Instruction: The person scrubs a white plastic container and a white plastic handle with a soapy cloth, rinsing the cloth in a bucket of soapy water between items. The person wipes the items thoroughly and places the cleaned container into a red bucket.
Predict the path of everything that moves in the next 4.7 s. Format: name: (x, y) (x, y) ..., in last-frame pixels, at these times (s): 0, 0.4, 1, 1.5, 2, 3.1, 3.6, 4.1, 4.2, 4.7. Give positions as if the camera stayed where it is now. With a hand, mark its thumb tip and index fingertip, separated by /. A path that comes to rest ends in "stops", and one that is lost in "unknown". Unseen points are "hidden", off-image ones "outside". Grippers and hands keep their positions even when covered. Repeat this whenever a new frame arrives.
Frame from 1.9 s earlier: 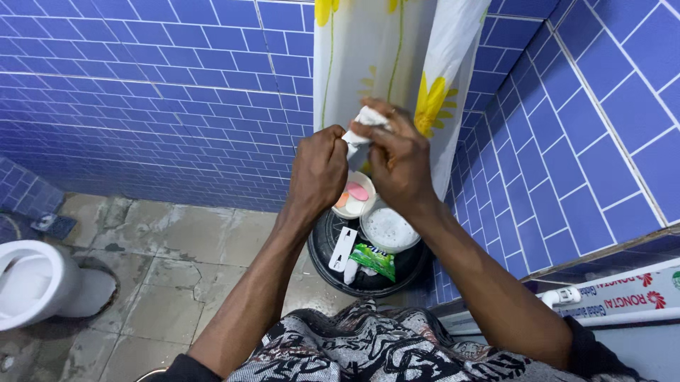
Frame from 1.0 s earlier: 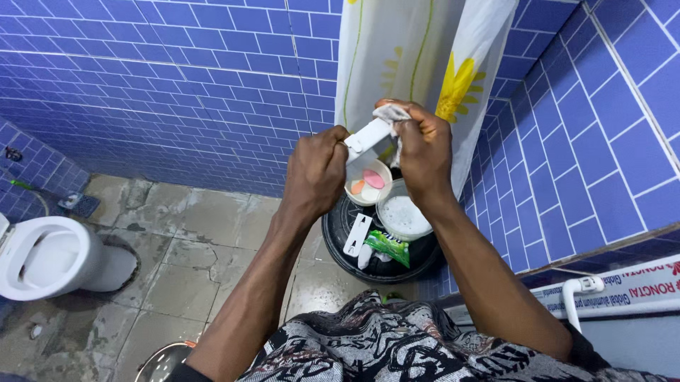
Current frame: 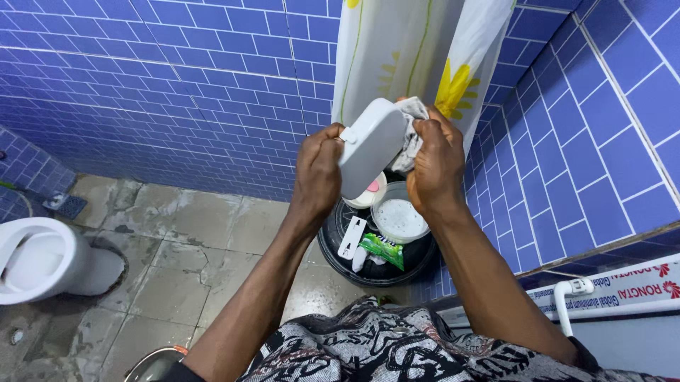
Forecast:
white rectangular plastic container: (371, 146) (362, 125) (354, 114) (357, 177) (360, 145) (345, 117) (350, 111) (363, 109) (356, 109) (365, 116)
crumpled white cloth: (410, 129) (404, 126) (395, 136) (392, 144) (414, 115) (391, 140) (400, 113) (390, 161) (408, 147) (417, 103)
left hand: (336, 141)/(353, 153) (330, 131)/(348, 122) (326, 126)/(337, 121) (316, 109)/(334, 145) (302, 108)/(323, 123) (285, 117)/(317, 117) (291, 115)/(324, 116) (300, 113)/(338, 113) (295, 111)/(331, 112) (301, 98)/(326, 116)
right hand: (418, 119)/(398, 99) (393, 132)/(384, 117) (375, 146)/(372, 136) (381, 164)/(370, 150) (398, 122)/(390, 110) (381, 148)/(378, 125) (390, 120)/(389, 112) (374, 165)/(377, 145) (399, 160)/(401, 146) (400, 105)/(403, 78)

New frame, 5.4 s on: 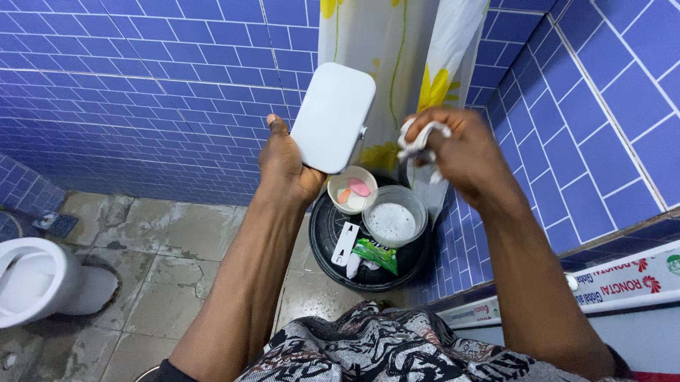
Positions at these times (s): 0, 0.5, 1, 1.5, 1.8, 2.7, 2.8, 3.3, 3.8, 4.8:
white rectangular plastic container: (333, 117) (353, 118) (330, 101) (360, 117) (378, 108) (365, 145) (351, 152) (363, 158) (362, 163) (440, 162)
crumpled white cloth: (422, 140) (409, 84) (395, 137) (370, 177) (356, 154) (301, 154) (316, 151) (360, 181) (362, 154) (432, 195)
left hand: (268, 118)/(309, 121) (288, 108)/(318, 122) (282, 100)/(286, 111) (349, 140)/(319, 119) (362, 154)/(321, 126) (305, 171)/(296, 156) (312, 166)/(306, 145) (351, 189)/(352, 174) (369, 159)/(357, 137) (421, 198)/(421, 174)
right hand: (418, 135)/(407, 138) (393, 95)/(384, 65) (395, 115)/(378, 112) (373, 131)/(365, 125) (379, 126)/(365, 117) (380, 136)/(368, 135) (370, 136)/(343, 137) (398, 135)/(347, 136) (388, 142)/(348, 144) (473, 155)/(430, 138)

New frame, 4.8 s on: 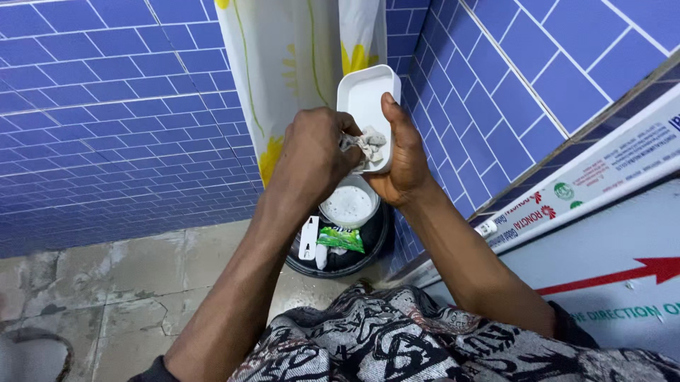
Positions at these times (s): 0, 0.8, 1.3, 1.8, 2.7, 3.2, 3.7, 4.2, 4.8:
white rectangular plastic container: (368, 117) (345, 119) (329, 151) (326, 123) (294, 131) (218, 183) (143, 232) (90, 374) (160, 332)
crumpled white cloth: (367, 147) (351, 148) (308, 106) (316, 120) (298, 138) (199, 166) (156, 252) (70, 361) (174, 351)
left hand: (358, 152)/(353, 130) (357, 154)/(350, 134) (320, 103)/(305, 108) (317, 123)/(303, 112) (306, 131)/(294, 121) (200, 164)/(187, 163) (155, 248)/(150, 245) (66, 356)/(66, 365) (170, 346)/(166, 356)
right hand: (392, 102)/(355, 97) (383, 93)/(330, 103) (334, 121)/(300, 123) (339, 102)/(306, 106) (318, 103)/(273, 117) (222, 167)/(203, 168) (138, 212)/(130, 225) (75, 355)/(67, 379) (157, 321)/(150, 331)

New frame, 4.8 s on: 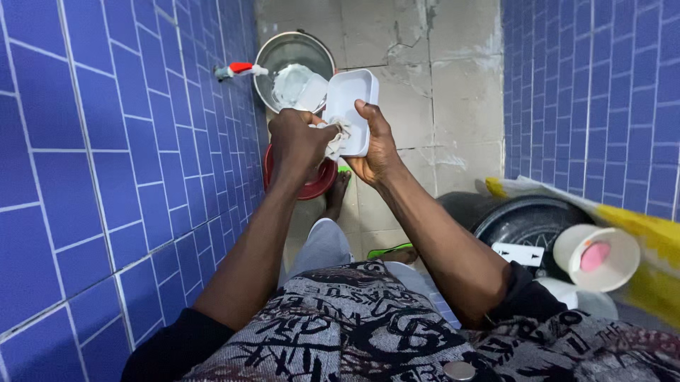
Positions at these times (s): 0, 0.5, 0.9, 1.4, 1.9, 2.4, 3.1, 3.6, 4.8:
white rectangular plastic container: (348, 112) (444, 117) (442, 118) (429, 120) (402, 140) (392, 145) (373, 125) (365, 114) (223, 129)
crumpled white cloth: (336, 138) (383, 155) (415, 151) (403, 162) (375, 137) (334, 147) (309, 143) (306, 150) (313, 146)
left hand: (338, 131)/(326, 133) (390, 145)/(384, 145) (424, 144)/(418, 137) (409, 150)/(408, 147) (374, 130)/(382, 131) (321, 146)/(328, 143) (299, 148)/(297, 141) (296, 156)/(295, 147) (306, 150)/(301, 144)
right hand: (363, 103)/(337, 95) (480, 104)/(428, 98) (471, 101)/(432, 93) (444, 113)/(429, 95) (405, 154)/(408, 109) (412, 139)/(381, 137) (372, 133)/(374, 134) (364, 118)/(364, 127) (354, 145)/(346, 128)

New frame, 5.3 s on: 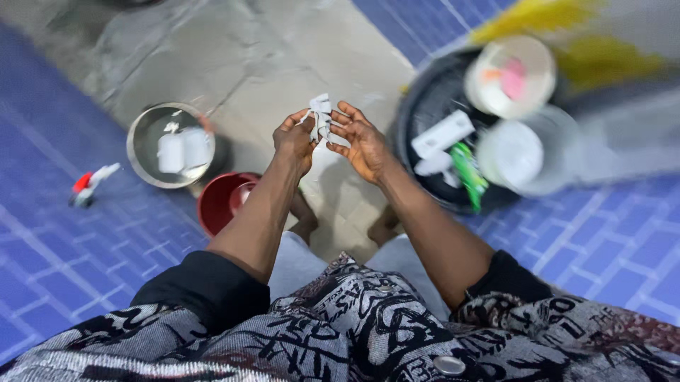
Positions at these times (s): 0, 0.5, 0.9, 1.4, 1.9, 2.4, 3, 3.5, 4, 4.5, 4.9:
crumpled white cloth: (320, 116) (462, 160) (487, 161) (494, 159) (477, 165) (483, 150) (470, 149) (485, 158) (482, 173) (487, 176) (480, 175)
flat white slotted plastic handle: (442, 134) (442, 134) (442, 134) (442, 134) (442, 134) (425, 147) (424, 149) (411, 143) (461, 165) (521, 185) (517, 190)
left hand: (311, 115)/(311, 112) (461, 147)/(463, 150) (375, 148)/(380, 144) (371, 159)/(378, 157) (379, 155)/(379, 158) (382, 151)/(378, 154) (373, 150)/(366, 147) (350, 148)/(346, 141) (384, 166)/(384, 144) (421, 178)/(427, 153) (425, 182)/(429, 159)
right hand: (347, 125)/(339, 105) (465, 163)/(477, 149) (490, 174)/(499, 165) (464, 170)/(493, 150) (486, 153)/(474, 153) (461, 174)/(475, 141) (465, 139)/(478, 144) (455, 169)/(474, 156) (493, 162)/(484, 158) (492, 168)/(478, 163) (482, 164)/(482, 163)

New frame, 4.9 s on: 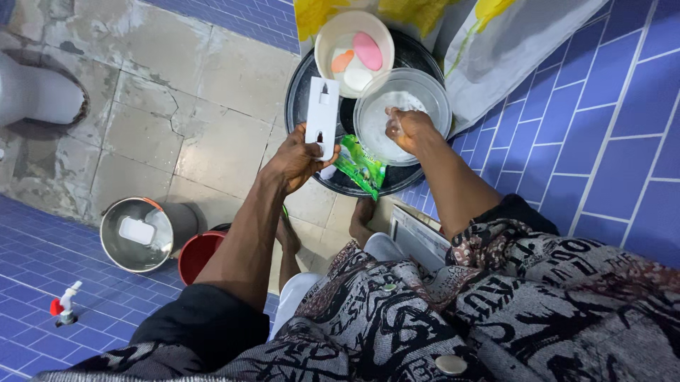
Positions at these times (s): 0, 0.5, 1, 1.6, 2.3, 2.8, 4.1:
crumpled white cloth: (394, 123) (397, 114) hidden hidden (425, 104) (472, 75) outside
flat white slotted plastic handle: (322, 118) (312, 116) (307, 116) (308, 118) (345, 111) (414, 88) outside
left hand: (323, 151)/(321, 126) (315, 148)/(313, 125) (310, 147)/(309, 125) (313, 149)/(314, 125) (342, 143)/(346, 112) (392, 113)/(402, 69) outside
right hand: (391, 112)/(391, 111) (397, 95)/(394, 115) (413, 87)/(401, 120) (412, 101)/(402, 116) (430, 108)/(428, 93) (483, 80)/(466, 57) outside

